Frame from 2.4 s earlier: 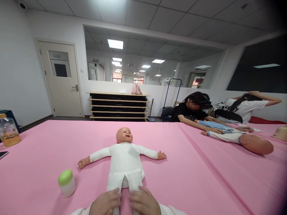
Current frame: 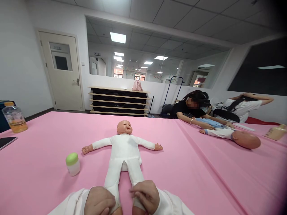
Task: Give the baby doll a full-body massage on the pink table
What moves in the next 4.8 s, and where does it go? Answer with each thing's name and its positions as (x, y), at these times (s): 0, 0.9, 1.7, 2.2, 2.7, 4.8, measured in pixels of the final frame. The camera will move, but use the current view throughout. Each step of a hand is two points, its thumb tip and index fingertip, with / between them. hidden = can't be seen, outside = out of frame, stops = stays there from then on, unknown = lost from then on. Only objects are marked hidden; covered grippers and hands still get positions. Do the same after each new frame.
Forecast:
left hand: (108, 210)/(117, 204) (102, 193)/(109, 194) (109, 182)/(114, 188) stops
right hand: (135, 195)/(128, 192) (153, 183)/(141, 183) (140, 165)/(140, 162) (139, 167)/(139, 162) (140, 167)/(139, 163) (149, 131)/(149, 123)

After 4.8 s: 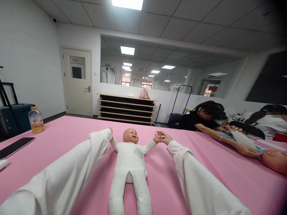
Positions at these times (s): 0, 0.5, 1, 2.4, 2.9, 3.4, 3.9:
right hand: (156, 141)/(156, 133) (142, 135)/(147, 134) (144, 139)/(147, 137) (141, 140)/(142, 137) (146, 152)/(145, 149) (144, 140)/(147, 135) (144, 143)/(150, 138)

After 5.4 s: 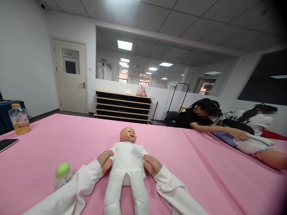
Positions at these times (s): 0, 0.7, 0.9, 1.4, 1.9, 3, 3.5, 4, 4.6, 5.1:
left hand: (111, 156)/(114, 154) (116, 142)/(115, 136) (114, 144)/(110, 137) (112, 156)/(115, 154) unknown
right hand: (145, 161)/(142, 156) (142, 142)/(143, 138) (141, 146)/(147, 139) (144, 162)/(141, 158) (140, 139)/(141, 134) (143, 155)/(141, 147) (142, 141)/(143, 136) (144, 160)/(142, 154) (142, 139)/(143, 133) unknown

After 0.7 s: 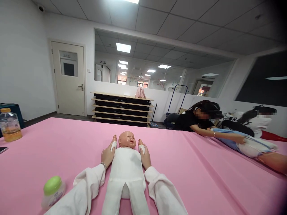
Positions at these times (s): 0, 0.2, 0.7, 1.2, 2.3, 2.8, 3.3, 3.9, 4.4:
left hand: (114, 147)/(113, 141) (112, 150)/(108, 142) (109, 164)/(113, 162) unknown
right hand: (141, 148)/(142, 142) (141, 151)/(146, 144) (144, 170)/(141, 166) (139, 144)/(140, 138) (143, 162)/(141, 153) (141, 146)/(142, 140) (144, 169)/(141, 162) (142, 144)/(142, 138) unknown

